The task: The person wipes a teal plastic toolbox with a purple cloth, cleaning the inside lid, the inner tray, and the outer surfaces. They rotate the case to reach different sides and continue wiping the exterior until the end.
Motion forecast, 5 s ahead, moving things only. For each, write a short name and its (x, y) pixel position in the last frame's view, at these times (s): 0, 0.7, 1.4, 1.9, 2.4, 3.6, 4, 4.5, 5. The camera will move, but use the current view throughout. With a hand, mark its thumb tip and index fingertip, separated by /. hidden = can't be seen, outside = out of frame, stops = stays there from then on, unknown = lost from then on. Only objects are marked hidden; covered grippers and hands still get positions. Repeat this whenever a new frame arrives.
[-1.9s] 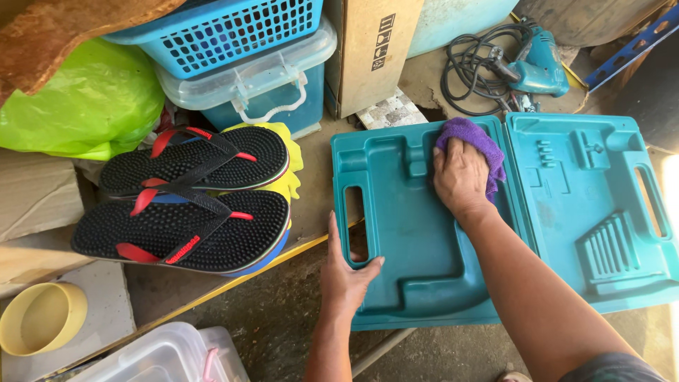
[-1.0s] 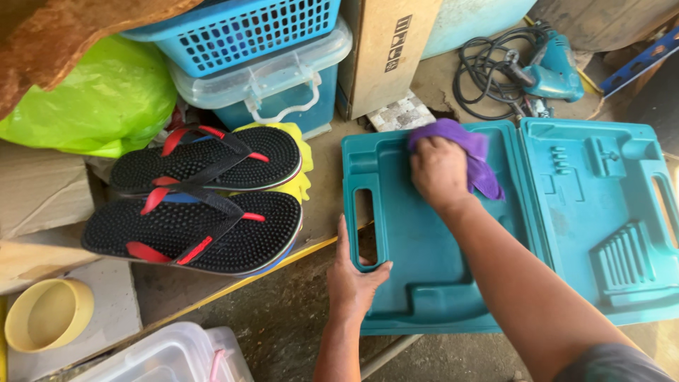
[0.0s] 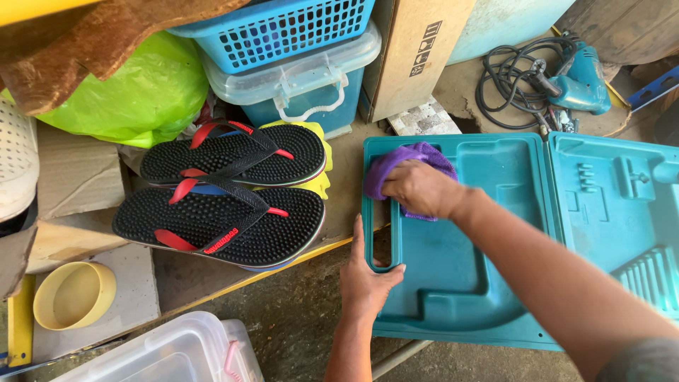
teal plastic toolbox: (536, 239) (540, 240) (545, 242) (547, 242) (547, 250) (552, 243) (552, 247) (556, 245) (558, 245)
purple cloth: (408, 173) (453, 158) (423, 175) (548, 200) (511, 222) (462, 251) (440, 304) (637, 352) (421, 295)
left hand: (402, 269)/(356, 216) (404, 268)/(357, 218) (403, 268)/(358, 218) (405, 267)/(355, 220) (405, 269)/(356, 225) (412, 261)/(363, 221) (412, 262)/(362, 223) (412, 259)/(369, 222) (405, 258)/(365, 224)
right hand: (396, 201)/(385, 198) (435, 163)/(446, 144) (373, 187)/(378, 169) (618, 197)/(596, 174) (527, 173)/(539, 164) (435, 286)/(433, 258) (399, 363)/(395, 322) (562, 318)/(594, 340) (406, 364)/(396, 309)

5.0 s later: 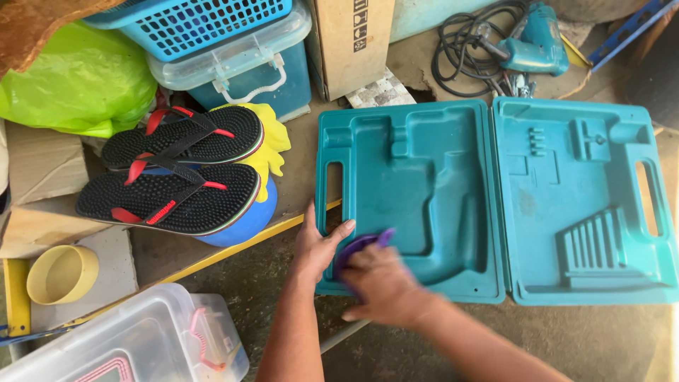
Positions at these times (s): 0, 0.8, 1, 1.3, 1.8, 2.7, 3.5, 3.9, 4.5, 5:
teal plastic toolbox: (495, 202) (488, 207) (506, 194) (504, 193) (422, 211) (423, 215) (411, 220) (425, 210) (376, 204) (385, 204)
purple cloth: (363, 255) (539, 316) (579, 325) (558, 308) (512, 272) (641, 224) (424, 151) (436, 252) (404, 283) (418, 241)
left hand: (353, 224)/(320, 195) (349, 225)/(325, 201) (343, 228)/(321, 210) (325, 221)/(324, 222) (321, 208)/(350, 215) (337, 211)/(330, 201) (339, 231)/(311, 195) (344, 218)/(333, 214) (364, 182)/(328, 178) (373, 198)/(343, 189)
right hand: (346, 316)/(340, 268) (596, 280)/(575, 279) (629, 284)/(637, 262) (569, 300)/(619, 264) (442, 312)/(417, 272) (635, 213)/(658, 165) (373, 169)/(370, 131) (393, 279)/(392, 221) (402, 309)/(387, 266) (399, 277)/(372, 258)

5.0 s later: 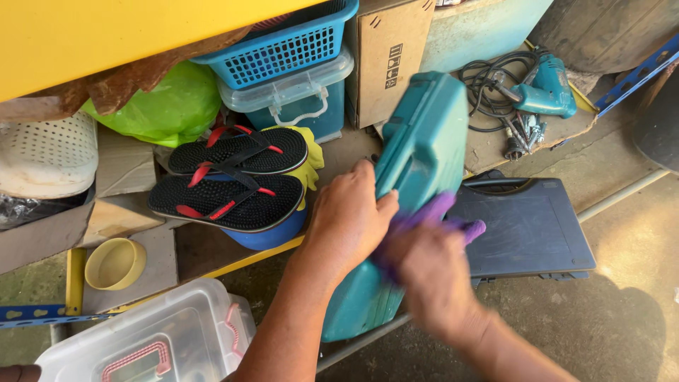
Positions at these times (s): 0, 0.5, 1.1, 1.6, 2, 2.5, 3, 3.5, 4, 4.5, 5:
teal plastic toolbox: (401, 202) (393, 218) (410, 224) (418, 233) (438, 225) (415, 184) (395, 167) (396, 158) (389, 154) (375, 155) (371, 158)
purple cloth: (426, 231) (423, 236) (511, 155) (506, 172) (500, 162) (435, 136) (493, 137) (398, 257) (387, 228) (411, 239) (405, 205)
left hand: (392, 196)/(368, 190) (384, 219)/(364, 203) (412, 259)/(397, 240) (436, 267)/(418, 242) (444, 263)/(428, 238) (363, 99)/(436, 117) (416, 119)/(411, 135) (413, 109)/(410, 126) (403, 100)/(402, 118) (376, 96)/(376, 116) (372, 103)/(369, 122)
right hand: (410, 262)/(390, 242) (436, 234)/(420, 216) (501, 144)/(496, 109) (519, 154)/(523, 120) (542, 130)/(521, 97) (401, 167)/(424, 106) (515, 150)/(512, 115) (427, 238)/(413, 224) (416, 240)/(400, 222) (393, 247)/(394, 209) (396, 218)/(397, 175)

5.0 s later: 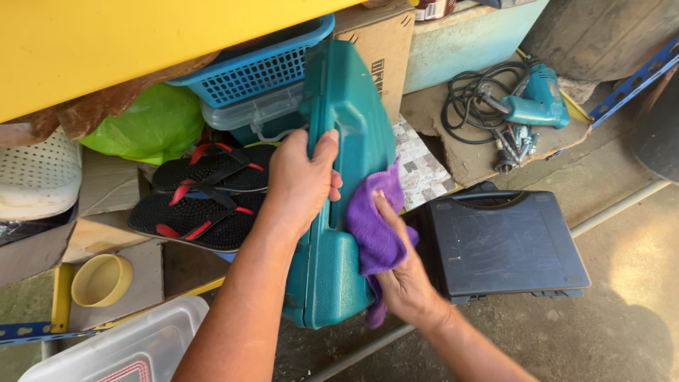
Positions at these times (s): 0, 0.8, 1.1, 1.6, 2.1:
teal plastic toolbox: (339, 186) (356, 199) (360, 204) (361, 209) (360, 211)
purple cloth: (377, 231) (375, 264) (382, 273) (481, 258) (414, 230)
left hand: (337, 130)/(337, 148) (358, 160)/(343, 169) (369, 170)/(352, 176) (369, 173)/(355, 173) (371, 177)/(353, 181)
right hand: (367, 246)/(370, 200) (371, 263)/(362, 246) (375, 278)/(361, 263) (503, 231)/(476, 224) (390, 244)/(391, 217)

